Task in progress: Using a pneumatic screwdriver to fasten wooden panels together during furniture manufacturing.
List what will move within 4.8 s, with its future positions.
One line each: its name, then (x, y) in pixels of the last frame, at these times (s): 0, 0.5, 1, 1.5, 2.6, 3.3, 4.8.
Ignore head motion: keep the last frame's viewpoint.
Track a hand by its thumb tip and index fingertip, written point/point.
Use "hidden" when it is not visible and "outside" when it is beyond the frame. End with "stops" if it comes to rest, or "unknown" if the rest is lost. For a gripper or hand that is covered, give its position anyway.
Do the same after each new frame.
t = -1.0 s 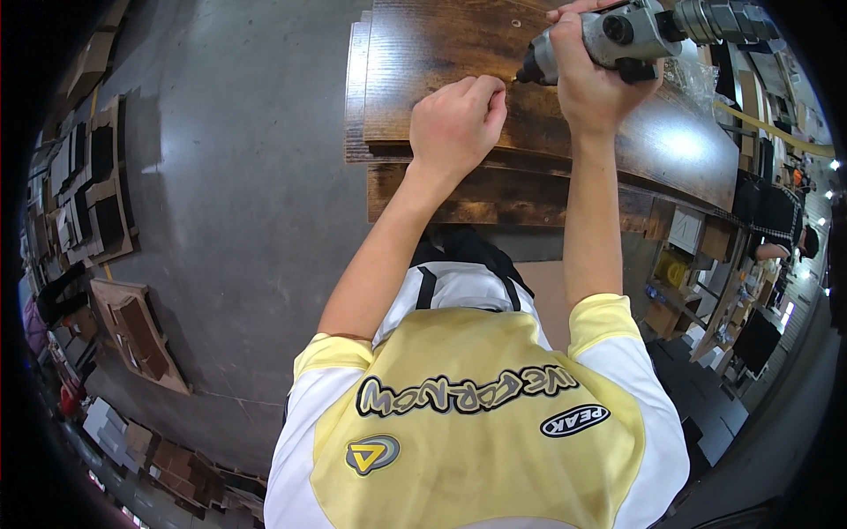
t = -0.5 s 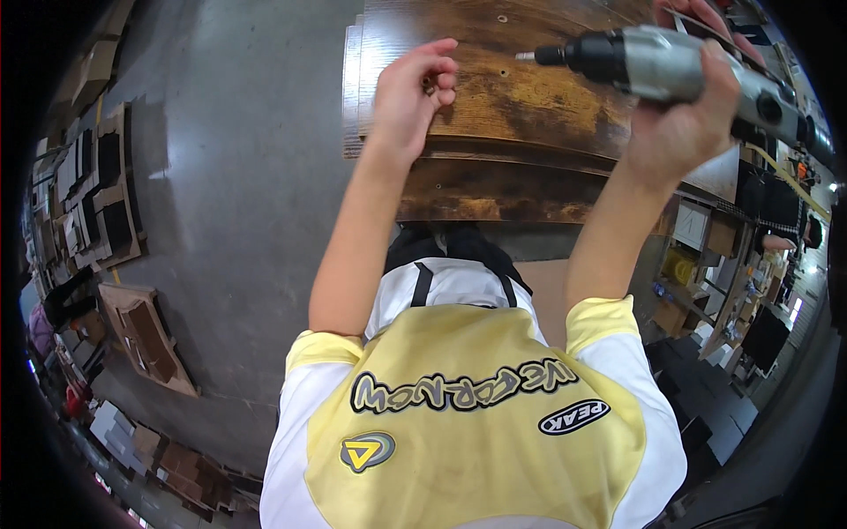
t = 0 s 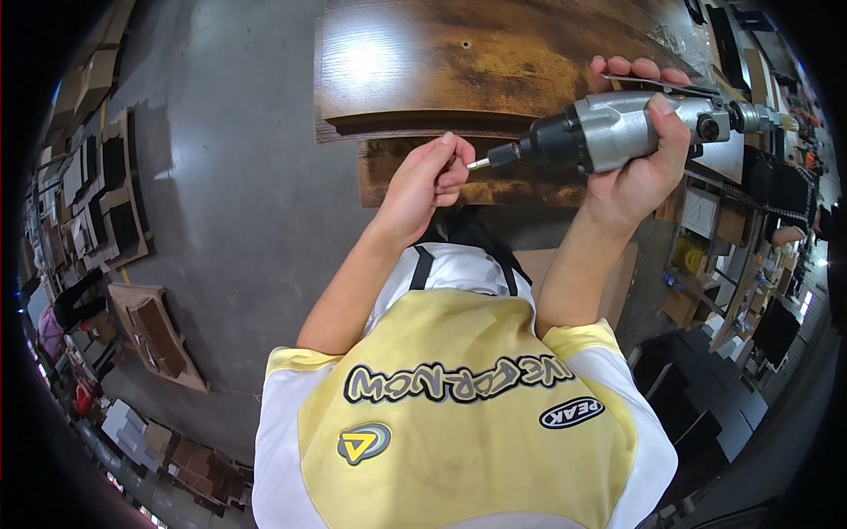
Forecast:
silver pneumatic screwdriver: (619, 130) (634, 157) (630, 164) (614, 154) outside outside (688, 191)
dark brown wooden panel: (496, 56) (496, 56) (496, 56) (496, 56) (496, 56) (496, 56) (613, 81)
small brass screw insert: hidden (494, 188) (509, 198) (488, 204) outside outside (613, 33)
left hand: (449, 138)/(468, 159) (492, 194)/(497, 217) (508, 200)/(499, 223) (489, 213)/(488, 224) (449, 40)/(440, 29) (453, 41)/(448, 38) (471, 84)/(477, 106)
right hand: (666, 110)/(671, 75) (677, 139)/(683, 101) (671, 148)/(674, 114) (652, 130)/(654, 95) outside outside (706, 183)/(703, 164)

